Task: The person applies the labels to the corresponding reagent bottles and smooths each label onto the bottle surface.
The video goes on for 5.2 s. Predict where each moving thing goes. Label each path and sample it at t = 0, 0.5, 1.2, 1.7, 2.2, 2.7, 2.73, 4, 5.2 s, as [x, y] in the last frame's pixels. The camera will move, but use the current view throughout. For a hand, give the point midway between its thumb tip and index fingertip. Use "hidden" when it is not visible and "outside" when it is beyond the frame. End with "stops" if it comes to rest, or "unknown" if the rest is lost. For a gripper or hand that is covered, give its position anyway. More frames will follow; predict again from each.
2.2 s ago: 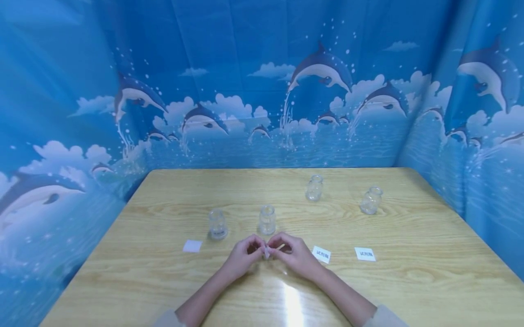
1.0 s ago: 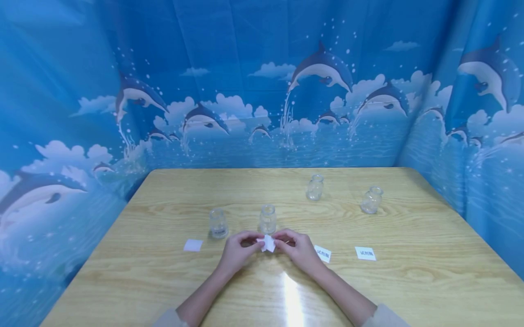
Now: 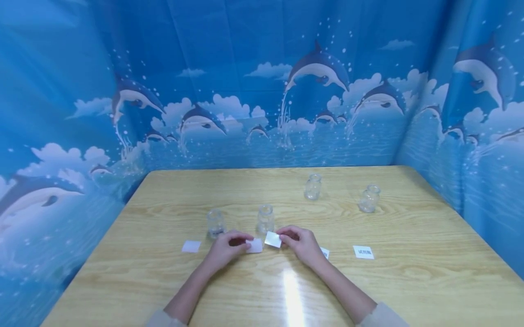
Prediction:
white printed sticker label: [273, 240] [273, 240] [271, 240] [273, 240] [273, 237] [270, 231] [270, 231] [272, 234] [266, 228]
left hand: [250, 243] [249, 249] [261, 245] [274, 250] [268, 239] [261, 230] [261, 231] [265, 235] [259, 228]

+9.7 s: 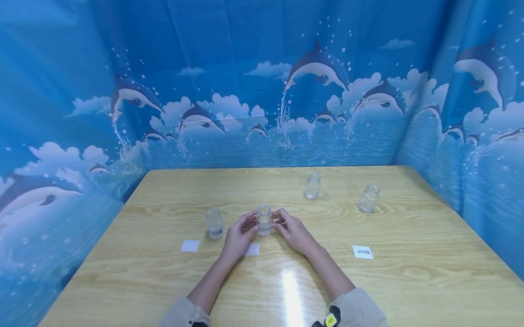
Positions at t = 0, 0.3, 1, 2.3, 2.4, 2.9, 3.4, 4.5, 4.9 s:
small clear glass bottle: [312, 187] [312, 187] [312, 187] [312, 186] [312, 188] [313, 194] [314, 202] [316, 217] [317, 219]
left hand: [257, 220] [256, 219] [270, 188] [308, 187] [308, 187] [309, 194] [310, 203] [313, 216] [312, 218]
right hand: [270, 221] [271, 221] [309, 190] [317, 186] [317, 187] [318, 195] [320, 203] [323, 217] [323, 219]

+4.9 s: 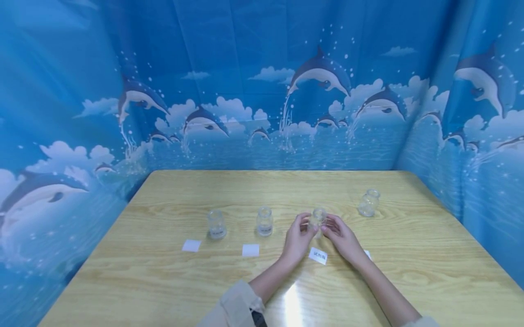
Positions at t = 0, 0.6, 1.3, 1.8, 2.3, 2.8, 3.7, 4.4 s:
left hand: [313, 220] [314, 249] [313, 253] [314, 252] [316, 249] [318, 248] [315, 249] [315, 252]
right hand: [323, 222] [324, 249] [323, 253] [324, 253] [322, 249] [326, 244] [325, 245] [322, 248]

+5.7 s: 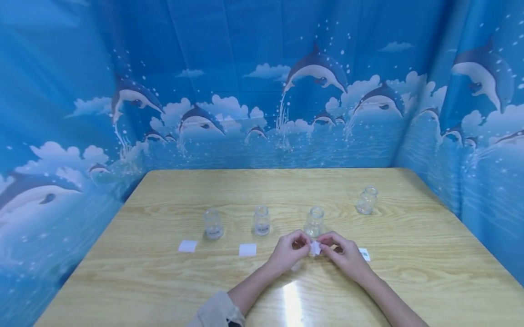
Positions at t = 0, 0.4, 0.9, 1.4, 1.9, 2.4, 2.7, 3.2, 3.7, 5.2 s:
white printed sticker label: [317, 248] [317, 246] [317, 244] [318, 242] [320, 242] [322, 240] [323, 239] [322, 240] [321, 241] [321, 233]
pale label backing paper: [313, 248] [311, 247] [310, 244] [309, 242] [308, 240] [305, 240] [303, 246] stops
left hand: [310, 247] [307, 244] [309, 240] [308, 238] [305, 236] [300, 235] [299, 243] [297, 246] [308, 244] [313, 232]
right hand: [320, 244] [320, 243] [321, 242] [322, 240] [324, 239] stops

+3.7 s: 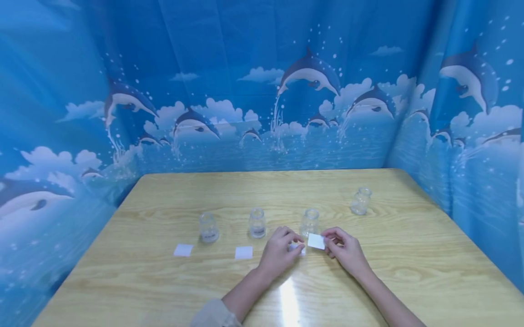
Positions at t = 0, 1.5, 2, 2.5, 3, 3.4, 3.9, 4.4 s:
white printed sticker label: [316, 242] [316, 234] [317, 233] [315, 233] [311, 232] stops
left hand: [303, 245] [309, 233] [309, 237] [307, 235] [306, 234] [305, 232] [304, 229] [304, 223]
right hand: [323, 239] [321, 238] [325, 236] [322, 237] [320, 234] [318, 232] [320, 231] [311, 226]

